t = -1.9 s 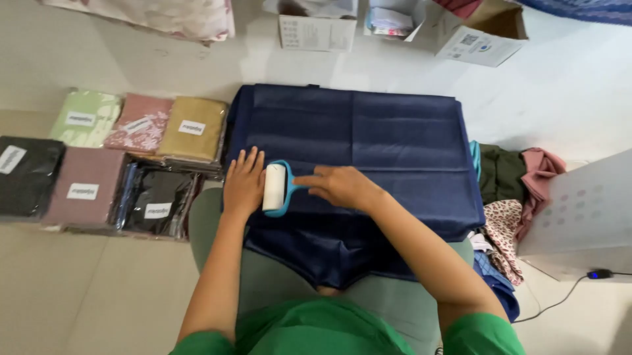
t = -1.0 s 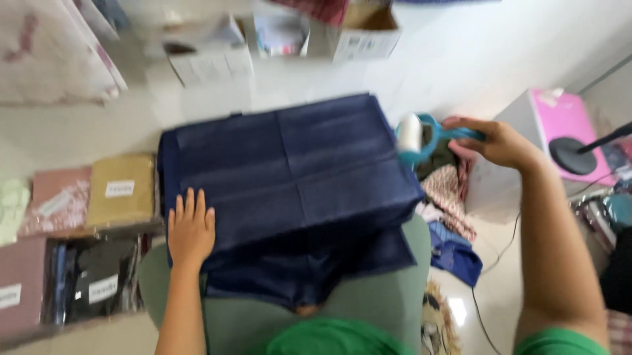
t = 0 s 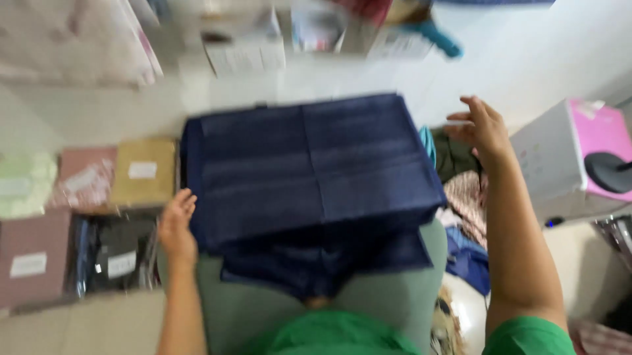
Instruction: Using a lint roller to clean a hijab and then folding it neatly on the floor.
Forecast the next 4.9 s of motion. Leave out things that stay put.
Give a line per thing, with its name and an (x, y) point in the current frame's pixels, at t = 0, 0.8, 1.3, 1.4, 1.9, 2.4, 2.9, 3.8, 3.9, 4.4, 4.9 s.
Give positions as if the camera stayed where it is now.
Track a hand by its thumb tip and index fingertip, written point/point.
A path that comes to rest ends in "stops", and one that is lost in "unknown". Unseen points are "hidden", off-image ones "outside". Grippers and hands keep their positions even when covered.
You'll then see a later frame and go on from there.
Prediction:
blue lint roller: (433, 35) (433, 35) (433, 35) (433, 35) (433, 35) (433, 35) (433, 35) (433, 35) (433, 35) (433, 35) (348, 63)
navy satin hijab: (316, 182) (317, 178) (315, 182) (315, 183) (320, 173) (309, 168) (308, 169) (300, 162) (299, 164) (295, 146) (295, 146)
left hand: (176, 208)/(182, 193) (218, 244)/(207, 239) (217, 243)/(214, 245) (215, 240)/(212, 243) (174, 141)/(176, 136) (189, 101)/(178, 106) (206, 117)/(193, 112) (206, 224)/(186, 212) (206, 224)/(185, 212) (244, 184)/(229, 171) (224, 164)/(210, 153)
right hand: (476, 98)/(465, 100) (424, 210)/(424, 211) (430, 212)/(425, 212) (434, 209)/(426, 205) (463, 121)/(462, 125) (405, 89)/(408, 93) (395, 105)/(399, 104) (427, 198)/(433, 190) (434, 198)/(439, 189) (496, 147)/(497, 141) (418, 92)/(423, 93)

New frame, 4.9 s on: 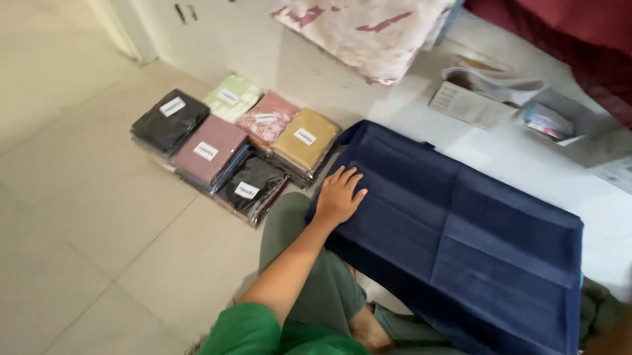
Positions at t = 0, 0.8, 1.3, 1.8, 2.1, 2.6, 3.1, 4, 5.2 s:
blue lint roller: (565, 187) (390, 152) (429, 254) (434, 155) (443, 251) (480, 177) (488, 302) (526, 291) outside
right hand: (619, 256)/(625, 261) (394, 177)/(398, 161) (415, 300)/(421, 278) (416, 182)/(427, 166) (416, 307)/(431, 281) (457, 200)/(474, 184) (450, 353)/(470, 327) (518, 329)/(538, 309) outside

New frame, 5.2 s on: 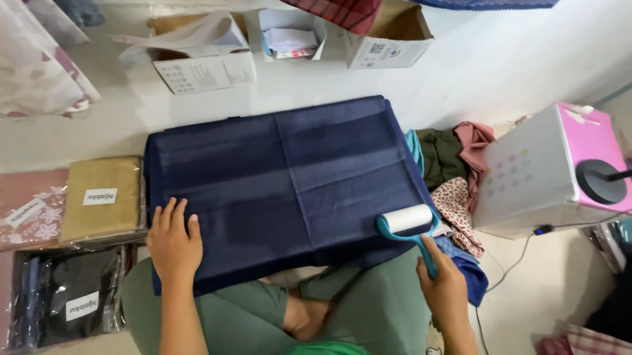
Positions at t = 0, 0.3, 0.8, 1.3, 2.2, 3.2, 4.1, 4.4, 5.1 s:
blue lint roller: (410, 227) (396, 154) (394, 156) (337, 215) (448, 199) (415, 42) stops
navy satin hijab: (294, 190) (294, 190) (294, 190) (294, 190) (294, 190) (294, 190) (297, 183) (299, 185) (296, 165)
left hand: (194, 219)/(182, 203) (196, 217)/(186, 202) (191, 216)/(183, 201) (176, 228)/(178, 216) (220, 229)/(209, 209) (179, 244)/(184, 230) (205, 277)/(189, 273) (206, 272)/(198, 283) (165, 174)/(162, 178)
right hand: (420, 265)/(426, 237) (403, 182)/(405, 158) (398, 189)/(401, 163) (370, 244)/(358, 224) (485, 207)/(465, 194) (471, 117)/(458, 112) (429, 215)/(428, 215) (431, 223)/(432, 223) (434, 141)/(436, 143)

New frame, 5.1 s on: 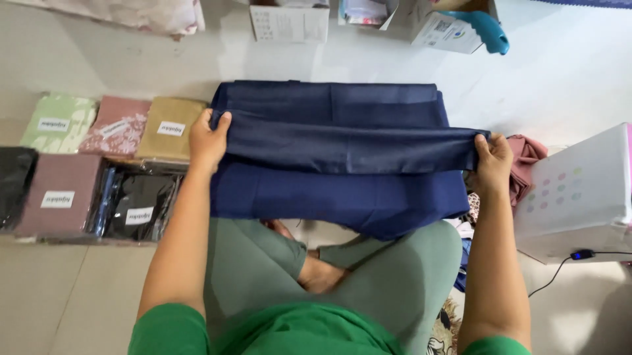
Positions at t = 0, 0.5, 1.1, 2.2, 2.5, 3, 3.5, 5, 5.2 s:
blue lint roller: (482, 26) (482, 26) (482, 26) outside (327, 155) (306, 164) (467, 182) (486, 161) (502, 45)
navy satin hijab: (341, 133) (336, 145) stops
left hand: (227, 115)/(223, 119) (234, 147)/(220, 145) (230, 165)/(216, 140) (247, 162)/(241, 144) (247, 159)/(244, 142) (246, 166)/(243, 146) (248, 165)/(244, 146) stops
right hand: (482, 134)/(483, 137) (447, 177)/(454, 174) (449, 184)/(457, 149) (501, 9)/outside (363, 166)/(352, 153) (337, 170)/(328, 160) (526, 195)/(490, 177) (527, 184)/(520, 161) (518, 92)/(531, 57)

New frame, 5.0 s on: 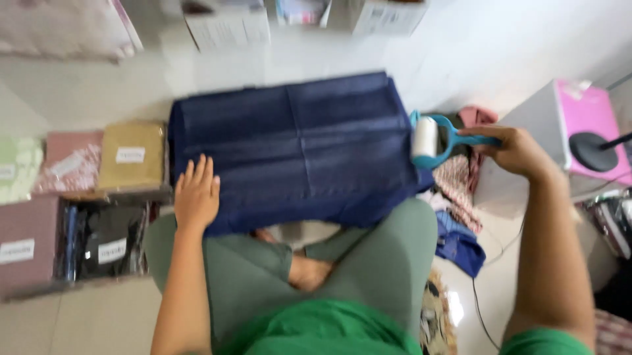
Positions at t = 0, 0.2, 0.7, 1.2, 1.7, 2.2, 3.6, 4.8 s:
blue lint roller: (437, 140) (426, 34) (411, 10) stops
navy satin hijab: (301, 145) (301, 145) (301, 145) (298, 149) (294, 139) (295, 136) (300, 137) (317, 238)
left hand: (216, 179)/(208, 160) (216, 182)/(206, 162) (216, 182)/(207, 164) (225, 219)/(224, 201) (212, 192)/(210, 189) (213, 184)/(210, 182) (203, 123)/(194, 122) (189, 215)/(182, 205)
right hand: (477, 155)/(467, 135) (450, 73)/(456, 40) (447, 11)/outside (414, 195)/(406, 183) (408, 154)/(406, 150) (392, 151)/(398, 138) (389, 101)/(393, 101) (436, 172)/(442, 166)

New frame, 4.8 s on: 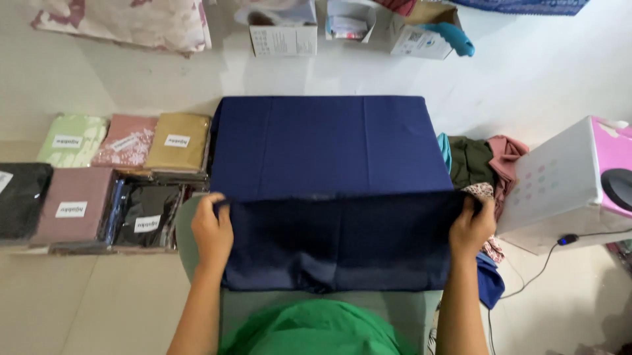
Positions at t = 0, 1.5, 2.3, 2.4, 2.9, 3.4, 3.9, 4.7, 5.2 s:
blue lint roller: (449, 35) (449, 35) (449, 35) (449, 35) (454, 25) (275, 128) (291, 156) (307, 118) (354, 157)
navy satin hijab: (339, 242) (334, 166) (334, 161) stops
left hand: (227, 200)/(223, 190) (261, 108)/(259, 103) (256, 111)/(252, 99) (256, 138)/(248, 125) (256, 156)/(243, 139) (247, 152)/(241, 138) stops
right hand: (464, 193)/(470, 188) (425, 117)/(423, 113) (479, 83)/(477, 81) (501, 42)/(491, 41) (466, 67)/(475, 45) (286, 147)/(282, 131) (304, 180)/(298, 161) (312, 142)/(314, 124) (361, 186)/(364, 161)

